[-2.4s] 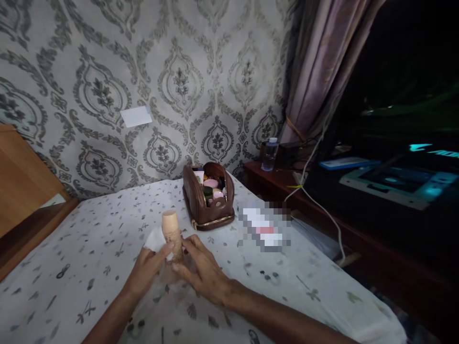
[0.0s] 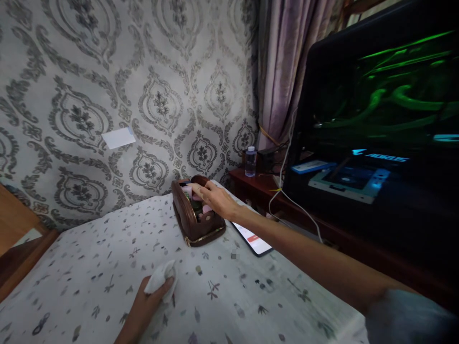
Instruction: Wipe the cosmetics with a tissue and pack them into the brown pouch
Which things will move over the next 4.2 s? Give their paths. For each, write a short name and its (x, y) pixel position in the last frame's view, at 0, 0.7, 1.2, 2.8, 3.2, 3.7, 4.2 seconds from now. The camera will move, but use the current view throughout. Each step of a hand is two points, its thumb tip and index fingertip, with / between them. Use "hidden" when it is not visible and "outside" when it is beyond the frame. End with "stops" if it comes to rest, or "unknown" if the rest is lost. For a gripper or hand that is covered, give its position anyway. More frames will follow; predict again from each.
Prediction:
white tissue: (162, 280) (162, 280) (162, 277) (159, 275) (152, 220) (169, 198) (169, 198)
left hand: (172, 274)/(165, 278) (172, 275)/(166, 280) (172, 275)/(166, 279) (172, 273)/(168, 275) (159, 218)/(158, 216) (178, 195)/(177, 193) (177, 196)/(175, 193)
right hand: (203, 203)/(194, 190) (206, 198)/(202, 199) (199, 186)/(205, 182) (245, 134)/(248, 127) (219, 174)/(212, 178) (199, 176)/(192, 188) (199, 180)/(195, 177)

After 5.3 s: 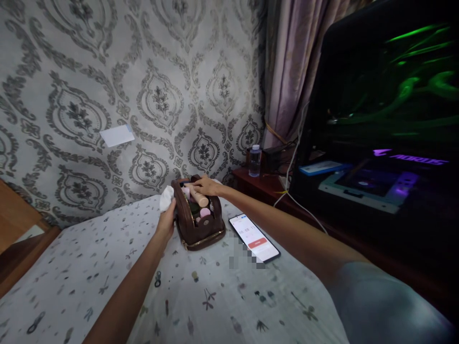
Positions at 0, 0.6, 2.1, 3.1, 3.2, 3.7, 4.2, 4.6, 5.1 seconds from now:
white tissue: (166, 199) (167, 198) (126, 244) (133, 258) stops
left hand: (176, 197)/(175, 194) (175, 197)/(175, 194) (139, 242)/(136, 231) (172, 263)/(177, 253) (178, 267)/(182, 258) stops
right hand: (192, 188)/(191, 188) (189, 188)/(193, 192) (204, 208)/(213, 193) (208, 240)/(217, 219) (209, 241)/(217, 219) (210, 241)/(219, 218) stops

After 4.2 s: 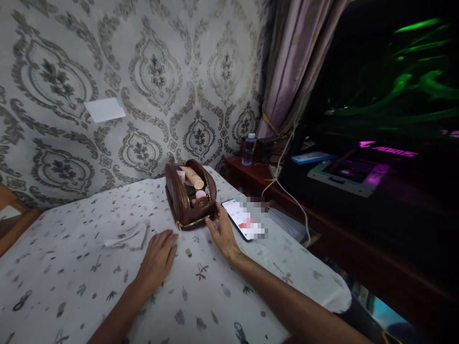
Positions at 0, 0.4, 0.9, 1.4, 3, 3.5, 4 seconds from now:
right hand: (208, 217)/(214, 201) (207, 219)/(215, 201) (207, 218)/(214, 201) (207, 218)/(215, 202) (199, 174)/(202, 170) stops

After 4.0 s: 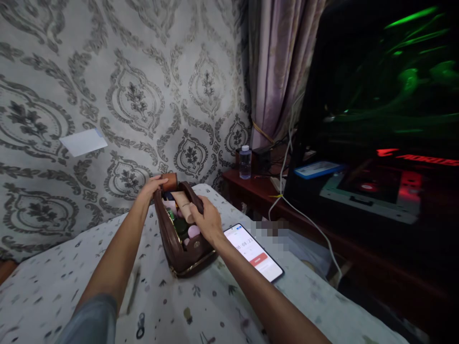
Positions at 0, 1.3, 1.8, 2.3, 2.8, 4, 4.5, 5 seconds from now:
left hand: (165, 175)/(165, 176) (173, 196)/(183, 181) (170, 224)/(190, 202) (173, 215)/(182, 197) (183, 221)/(171, 200) (161, 187)/(160, 185) (168, 180)/(166, 178) unknown
right hand: (191, 204)/(194, 197) (193, 206)/(193, 192) (213, 213)/(197, 210) (199, 224)/(200, 208) (194, 218)/(196, 201) (187, 210)/(188, 197) stops

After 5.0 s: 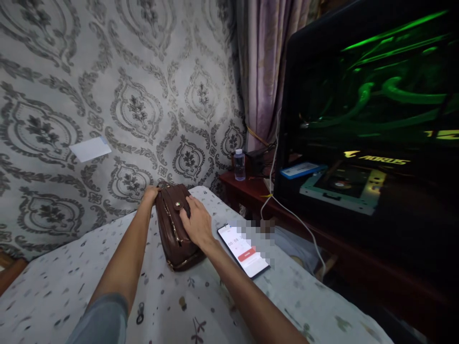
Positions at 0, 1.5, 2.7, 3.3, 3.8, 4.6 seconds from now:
right hand: (184, 209)/(186, 197) (182, 210)/(183, 197) (180, 211)/(182, 199) (184, 208)/(182, 198) (161, 233)/(175, 204) (165, 233)/(173, 210)

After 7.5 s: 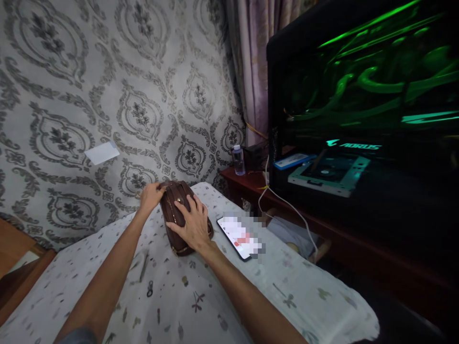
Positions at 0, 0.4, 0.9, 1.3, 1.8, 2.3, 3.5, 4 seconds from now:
left hand: (165, 187)/(165, 189) (177, 181)/(178, 183) (178, 181)/(178, 183) (181, 182)/(180, 184) (179, 181)/(178, 185) (180, 181)/(179, 185) (164, 191)/(163, 192) (166, 190)/(164, 195)
right hand: (167, 223)/(175, 202) (168, 222)/(177, 203) (167, 222)/(177, 204) (167, 222)/(177, 204) (168, 221)/(177, 204) (168, 222)/(177, 204) (168, 221)/(177, 204) (176, 216)/(178, 204)

